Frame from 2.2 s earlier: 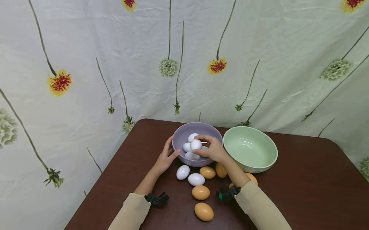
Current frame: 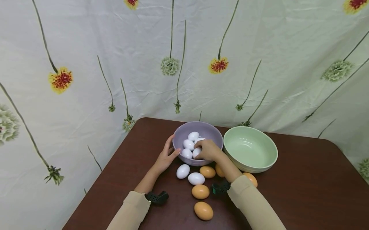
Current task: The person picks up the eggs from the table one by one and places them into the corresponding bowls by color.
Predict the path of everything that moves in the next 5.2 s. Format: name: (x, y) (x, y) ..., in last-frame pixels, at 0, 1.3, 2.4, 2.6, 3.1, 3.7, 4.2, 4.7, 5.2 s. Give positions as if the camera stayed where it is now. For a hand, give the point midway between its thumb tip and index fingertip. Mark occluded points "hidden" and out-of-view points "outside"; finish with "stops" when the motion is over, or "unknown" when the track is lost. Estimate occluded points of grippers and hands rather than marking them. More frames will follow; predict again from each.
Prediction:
right hand: (187, 153) (190, 142) (194, 147) (193, 152) (190, 163) (185, 174) stops

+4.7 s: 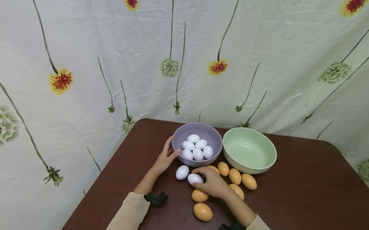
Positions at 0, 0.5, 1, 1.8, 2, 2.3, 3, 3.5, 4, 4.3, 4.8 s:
white egg: (195, 180) (196, 179) (194, 177) (194, 175) (194, 174) (195, 171) (194, 156) (193, 148) (192, 146) stops
right hand: (185, 178) (185, 177) (184, 176) (184, 173) (184, 173) (185, 169) (184, 155) (184, 146) (182, 144) stops

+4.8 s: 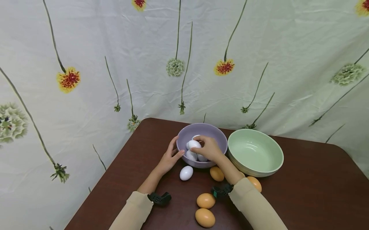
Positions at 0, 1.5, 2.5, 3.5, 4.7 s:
right hand: (184, 145) (188, 147) (189, 150) (189, 142) (184, 152)

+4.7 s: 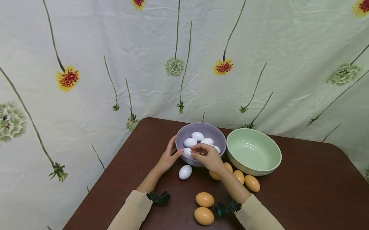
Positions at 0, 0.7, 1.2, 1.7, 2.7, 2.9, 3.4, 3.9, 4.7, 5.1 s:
white egg: (185, 172) (185, 172) (185, 172) (185, 173) (186, 180) (186, 179) (184, 176) (186, 169) (192, 156) (194, 152)
right hand: (183, 152) (178, 164) (174, 170) (172, 173) (175, 179) (175, 178) (174, 175) (176, 169) (182, 155) (184, 151)

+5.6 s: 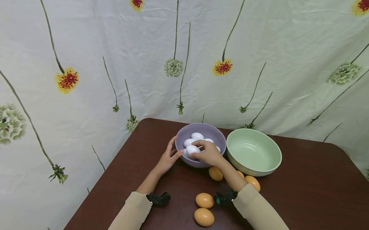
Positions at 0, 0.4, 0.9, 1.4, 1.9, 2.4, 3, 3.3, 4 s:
right hand: (183, 150) (183, 152) (184, 154) (184, 156) (185, 157) (185, 156) (186, 148) (190, 142) (195, 140)

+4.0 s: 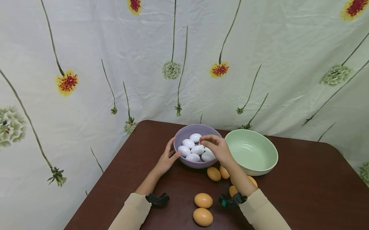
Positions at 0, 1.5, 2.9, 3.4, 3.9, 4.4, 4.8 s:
left hand: (171, 144) (171, 144) (171, 144) (171, 144) (171, 144) (167, 148) (163, 159)
right hand: (194, 141) (253, 145) (265, 156) stops

